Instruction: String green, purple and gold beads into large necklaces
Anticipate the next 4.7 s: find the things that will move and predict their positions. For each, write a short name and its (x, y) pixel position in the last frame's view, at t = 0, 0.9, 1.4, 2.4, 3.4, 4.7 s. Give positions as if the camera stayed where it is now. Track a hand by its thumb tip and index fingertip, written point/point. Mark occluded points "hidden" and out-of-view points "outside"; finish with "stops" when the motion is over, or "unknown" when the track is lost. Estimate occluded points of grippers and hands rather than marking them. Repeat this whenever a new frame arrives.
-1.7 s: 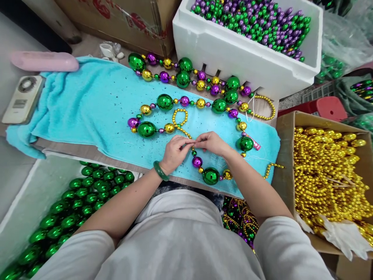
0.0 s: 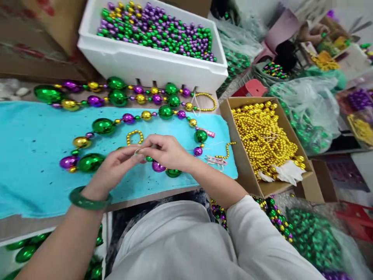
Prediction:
large green, purple and gold bead necklace: (137, 142) (150, 146) (148, 147) (146, 147) stops
small scissors with pale loop handles: (216, 162) (216, 162) (196, 165) (180, 169) (227, 179) (220, 156)
pink lighter: (209, 133) (209, 133) (209, 133) (209, 133) (209, 133) (208, 145)
left hand: (144, 153)/(148, 151) (168, 154)/(164, 156) (168, 153)/(164, 154) (168, 152)/(166, 154) (167, 162)/(175, 151) (163, 156)/(168, 155)
right hand: (139, 151)/(143, 155) (222, 161)/(222, 162) (194, 160)/(189, 157) (174, 162)/(169, 158) (212, 174)/(212, 174) (210, 150)/(208, 149)

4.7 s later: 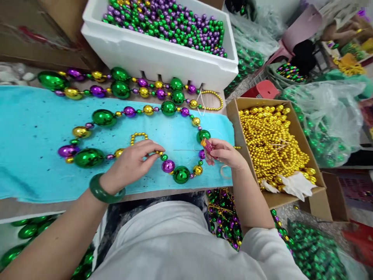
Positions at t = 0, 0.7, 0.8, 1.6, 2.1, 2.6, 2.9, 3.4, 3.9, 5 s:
large green, purple and gold bead necklace: (139, 142) (139, 141) (138, 140) (140, 140) (140, 139) (141, 139) (141, 139) (147, 144) (132, 153) hidden
pink lighter: (208, 148) (179, 140) (180, 141) (172, 143) (170, 147) (170, 145) (173, 138) (214, 137) (218, 141) (218, 141)
left hand: (159, 154)/(164, 153) (153, 150)/(157, 146) (153, 151)/(155, 146) (155, 151)/(157, 149) (157, 152)/(158, 150) (158, 153)/(158, 150) (157, 153)/(158, 151) (148, 158)/(150, 142) (139, 150)/(139, 133) unknown
right hand: (210, 153)/(208, 151) (178, 141)/(171, 143) (180, 137)/(170, 143) (166, 138)/(170, 149) (164, 143)/(172, 151) (164, 143)/(170, 151) (173, 134)/(174, 142) (213, 131)/(216, 132) (129, 156)/(128, 141) unknown

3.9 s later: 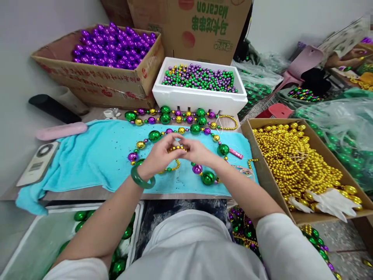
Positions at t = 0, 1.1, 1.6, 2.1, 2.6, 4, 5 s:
three large green beads: hidden hidden hidden hidden hidden (105, 230) (129, 139)

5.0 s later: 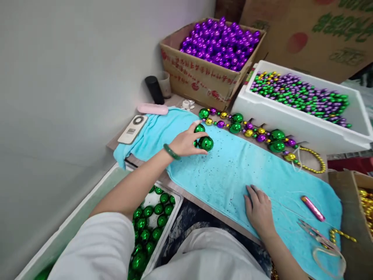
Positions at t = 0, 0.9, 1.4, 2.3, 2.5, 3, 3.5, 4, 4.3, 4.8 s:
white smartphone: (133, 129) (133, 129) (133, 129) (133, 129) (133, 129) (135, 125) (132, 122) (126, 120) stops
two large green beads: hidden hidden (162, 193) (198, 151) (207, 150) (205, 144) stops

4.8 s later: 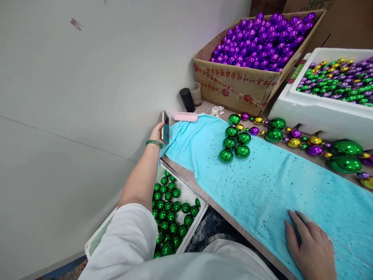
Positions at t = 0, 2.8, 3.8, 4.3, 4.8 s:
white smartphone: (165, 128) hidden (171, 135) stops
handful of purple beads: hidden (258, 78) (240, 47) (239, 48) (264, 94)
handful of purple beads: hidden hidden (270, 57) (261, 68) (280, 152)
left hand: (164, 121)/(169, 125) (253, 87)/(259, 85) (255, 19)/(252, 34) (251, 19)/(249, 33) (274, 95)/(271, 86)

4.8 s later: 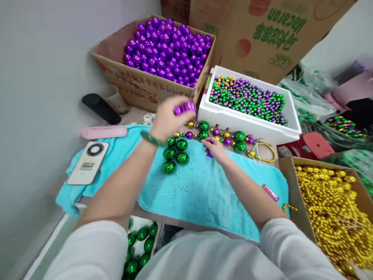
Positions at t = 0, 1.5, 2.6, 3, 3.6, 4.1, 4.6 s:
handful of purple beads: (184, 108) hidden hidden hidden hidden (190, 156) (190, 156)
handful of purple beads: (209, 151) hidden hidden hidden hidden (198, 151) (198, 151)
handful of gold beads: hidden hidden hidden (311, 257) (355, 262) (292, 207) (213, 165)
handful of gold beads: hidden hidden hidden hidden (328, 265) (321, 248) (311, 227)
right hand: (201, 138)/(201, 139) (334, 246)/(322, 240) (309, 273)/(306, 269) (316, 277)/(310, 269) (327, 271)/(316, 261) unknown

